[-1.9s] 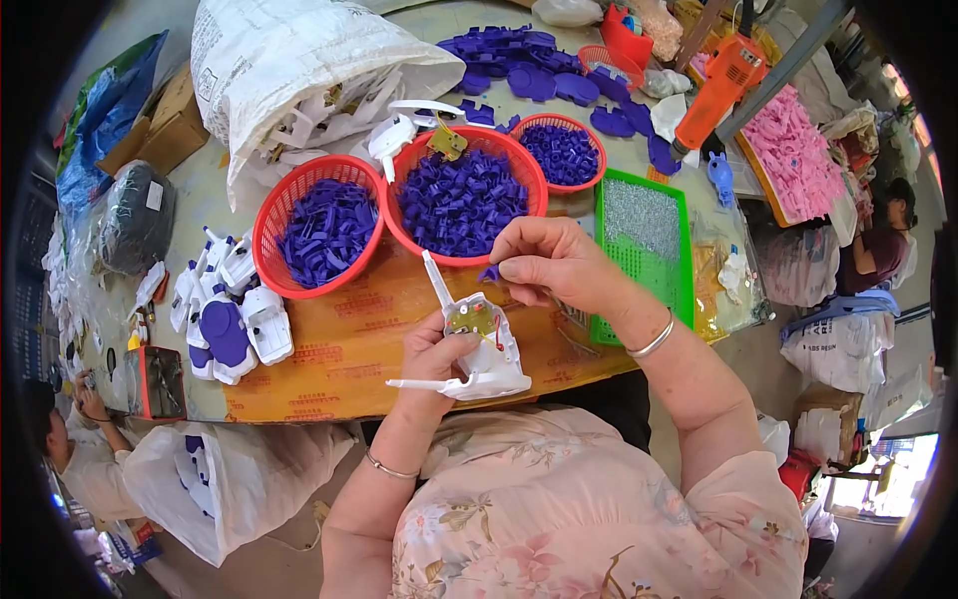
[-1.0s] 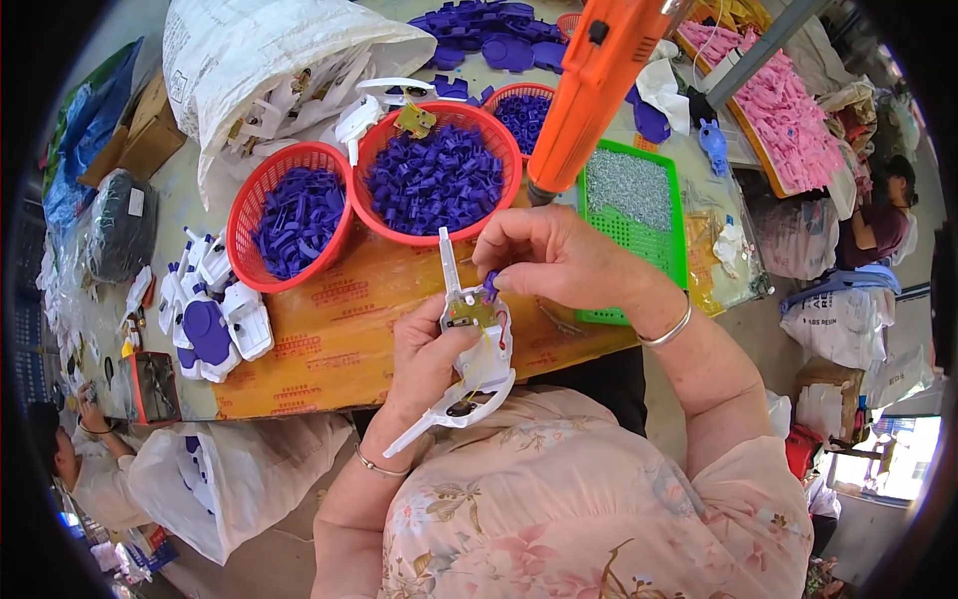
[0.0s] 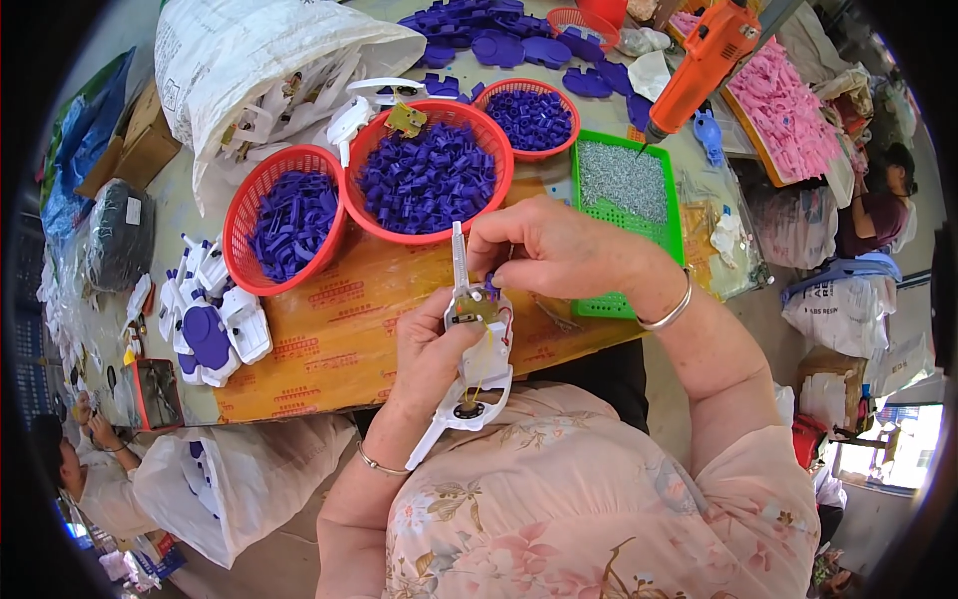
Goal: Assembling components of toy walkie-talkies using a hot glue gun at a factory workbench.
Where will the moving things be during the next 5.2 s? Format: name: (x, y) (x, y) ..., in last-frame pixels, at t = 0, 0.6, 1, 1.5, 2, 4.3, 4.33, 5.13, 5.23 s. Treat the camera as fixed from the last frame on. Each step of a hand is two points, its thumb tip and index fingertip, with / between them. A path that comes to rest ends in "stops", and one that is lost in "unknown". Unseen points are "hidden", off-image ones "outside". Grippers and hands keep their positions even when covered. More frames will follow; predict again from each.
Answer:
small purple knob: (489, 282) (482, 279) (477, 276) (459, 273) (458, 271) (430, 283) (430, 284) (442, 292) (445, 295)
left hand: (477, 331)/(494, 296) (472, 330)/(488, 295) (468, 327)/(484, 289) (455, 321)/(467, 288) (467, 316)/(466, 287) (458, 315)/(444, 284) (458, 315)/(444, 285) (464, 336)/(448, 283) (471, 340)/(459, 282)
right hand: (505, 282)/(486, 275) (496, 275)/(477, 271) (489, 273)/(473, 264) (502, 296)/(501, 289) (490, 321)/(482, 299) (473, 364)/(486, 294) (473, 363)/(485, 293) (478, 363)/(494, 284) (480, 365)/(497, 284)

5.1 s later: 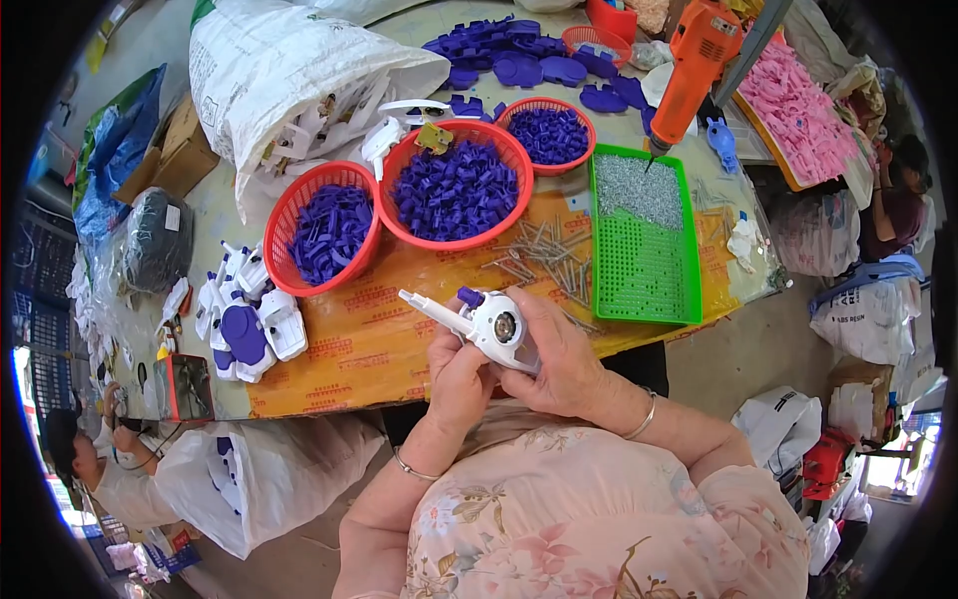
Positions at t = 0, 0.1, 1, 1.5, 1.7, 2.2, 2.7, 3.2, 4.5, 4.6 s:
white toy walkie-talkie casing: (500, 331) (503, 332) (507, 325) (535, 308) (538, 316) (527, 327) (536, 316) (525, 305) (513, 302) (514, 302)
small purple knob: (469, 297) (472, 299) (476, 292) (516, 272) (519, 281) (504, 296) (517, 278) (501, 266) (489, 261) (489, 261)
purple side button: hidden hidden hidden hidden hidden hidden (366, 284) (478, 335) (482, 318) (482, 316)
left hand: (489, 338)/(475, 289) (496, 341)/(485, 287) (507, 344)/(492, 288) (458, 333)/(451, 287) (308, 218)/(311, 204) (329, 225)/(327, 215) (359, 285)/(362, 261) (474, 339)/(467, 318) (486, 324)/(474, 305) (487, 325)/(474, 307)
right hand: (502, 364)/(516, 288) (504, 366)/(519, 288) (507, 362)/(523, 283) (523, 345)/(544, 277) (523, 346)/(545, 279) (518, 356)/(536, 283) (528, 348)/(546, 277) (514, 342)/(538, 268) (510, 343)/(529, 265) (510, 343)/(529, 265)

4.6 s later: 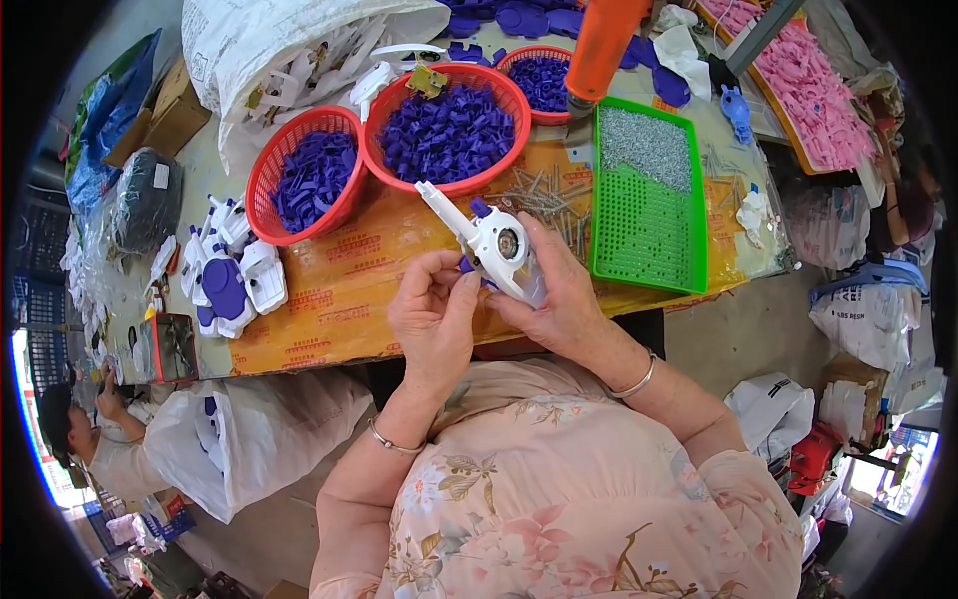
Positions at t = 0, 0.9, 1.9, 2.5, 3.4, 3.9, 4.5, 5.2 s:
white toy walkie-talkie casing: (504, 253) (517, 259) (514, 260) (500, 268) (502, 271) (506, 268) (497, 274) (499, 283)
small purple knob: (479, 208) (492, 214) (486, 216) (469, 227) (472, 230) (475, 226) (464, 236) (468, 240)
purple side button: (469, 267) (480, 274) (479, 273) (467, 276) (469, 278) (470, 279) (468, 293) (467, 296)
left hand: (474, 277)/(460, 256) (489, 289)/(462, 273) (484, 282)/(463, 253) (488, 283)/(478, 231) (479, 272)/(477, 247) (483, 282)/(472, 238) (496, 309)/(471, 232) (492, 313)/(476, 235)
right hand: (499, 297)/(523, 214) (504, 301)/(528, 218) (505, 305)/(529, 220) (498, 309)/(512, 225) (500, 313)/(515, 230) (502, 311)/(517, 228) (507, 315)/(513, 233) (508, 318)/(520, 241)

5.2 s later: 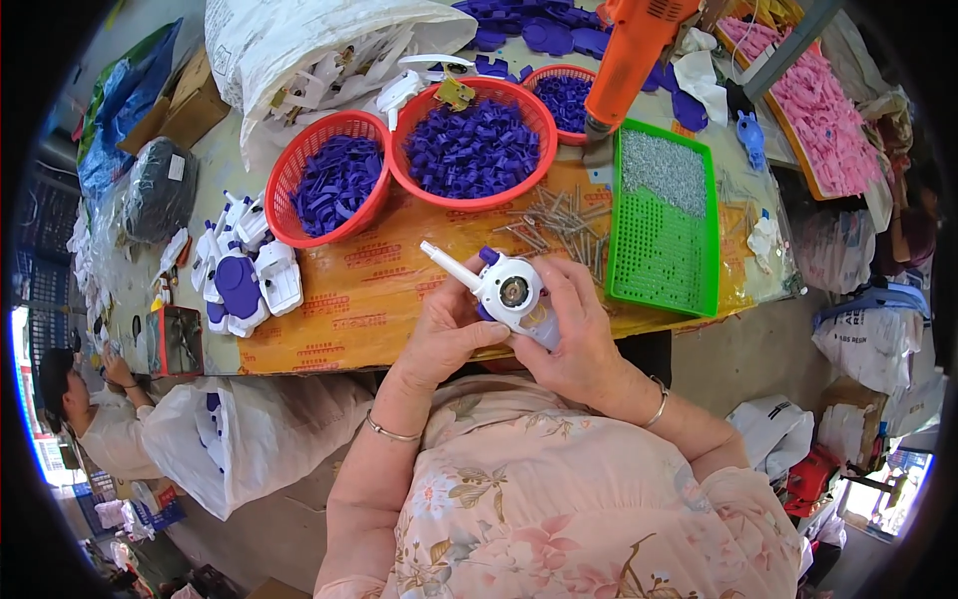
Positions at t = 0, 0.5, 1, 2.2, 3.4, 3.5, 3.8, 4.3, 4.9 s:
white toy walkie-talkie casing: (516, 299) (509, 300) (506, 300) (503, 297) (466, 305) (466, 305) (476, 313) (498, 336) (524, 284)
small purple knob: (488, 256) (485, 260) (478, 261) (474, 260) (387, 296) (386, 300) (417, 320) (482, 333) (562, 228)
purple side button: (485, 311) (477, 310) (475, 313) (472, 312) hidden hidden hidden hidden (512, 262)
left hand: (508, 329)/(496, 251) (507, 320)/(498, 267) (512, 321)/(502, 267) (506, 314)/(495, 279) (456, 342)/(431, 282) (458, 342)/(431, 282) (469, 337)/(446, 286) (495, 357)/(480, 307) (507, 347)/(500, 325)
right hand: (524, 334)/(541, 260) (514, 338)/(534, 267) (515, 334)/(530, 263) (512, 338)/(527, 265) (525, 329)/(523, 305) (524, 327)/(523, 303) (535, 334)/(544, 254) (513, 360)/(513, 315) (568, 257)/(540, 244)

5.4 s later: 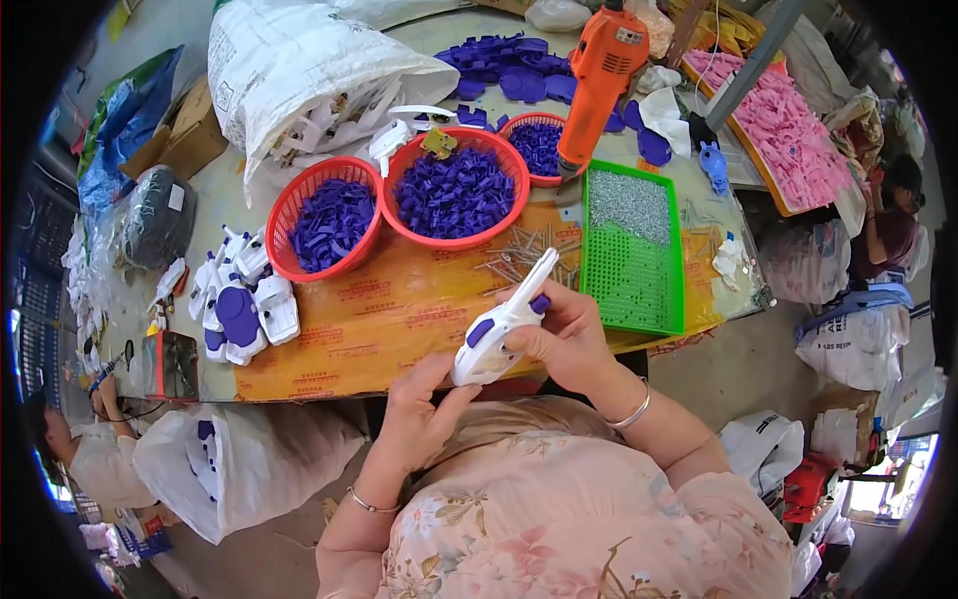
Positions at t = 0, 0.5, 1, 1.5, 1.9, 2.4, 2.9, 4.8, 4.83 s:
white toy walkie-talkie casing: (495, 338) (499, 357) (439, 360) (426, 348) (437, 347) (459, 361) (476, 379) (445, 326) (443, 325)
small purple knob: (540, 302) (515, 350) (436, 311) (423, 301) (437, 299) (466, 313) (495, 333) (431, 272) (428, 270)
purple side button: (479, 332) hidden hidden hidden hidden (425, 347) hidden (408, 326) (406, 324)
purple antenna cap: hidden hidden hidden hidden hidden hidden (473, 272) (382, 238) (380, 236)
left hand: (472, 390)/(465, 364) (494, 348)/(499, 339) (405, 279)/(415, 286) (396, 271)/(406, 276) (411, 270)/(422, 276) (440, 281)/(451, 288) (477, 301)/(486, 298) (392, 247)/(401, 248) (388, 245)/(397, 243)
right hand: (506, 339)/(503, 307) (479, 373)/(486, 339) (497, 242)/(497, 217) (536, 144)/(532, 139) (536, 146)/(538, 139) (474, 206)/(476, 198) (483, 266)/(473, 266) (477, 353)/(462, 324) (474, 357)/(459, 330)

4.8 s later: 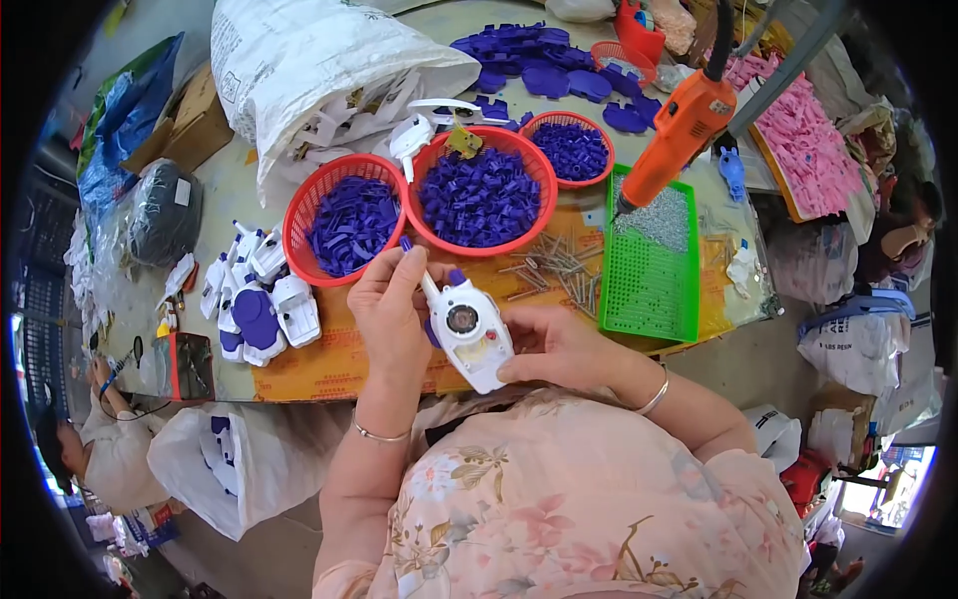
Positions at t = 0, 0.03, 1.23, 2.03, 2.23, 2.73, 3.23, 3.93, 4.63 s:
white toy walkie-talkie casing: (470, 331) (468, 330) (471, 320) (487, 295) (515, 293) (495, 282) (493, 282) (487, 304) (533, 293)
small purple knob: (455, 277) (453, 275) (459, 260) (476, 244) (480, 240) (468, 245) (471, 246) (441, 305) hidden
purple side button: (433, 331) (431, 329) hidden hidden (475, 301) hidden hidden hidden (538, 277)
purple antenna cap: (406, 243) (403, 241) hidden (404, 223) (429, 222) (409, 235) (414, 236) (368, 306) (618, 218)
purple faceplate cover: (671, 147) (671, 147) (671, 147) (716, 181) (570, 248) (504, 290) (506, 290) (495, 319) (541, 304)
left hand: (417, 253)/(425, 253) (412, 251)/(421, 248) (436, 273)/(466, 275) (450, 273)/(470, 239) (460, 263)/(493, 238) (454, 270)/(481, 245) (482, 280)/(483, 244) (503, 343)/(487, 277) (519, 340)/(511, 315)
right hand: (501, 356)/(485, 326) (498, 360)/(482, 333) (669, 193)/(672, 199) (729, 217)/(744, 197) (606, 304)/(607, 278) (519, 333)/(524, 277) (515, 335)/(524, 279) (532, 331)/(536, 280) (554, 296)/(545, 271)

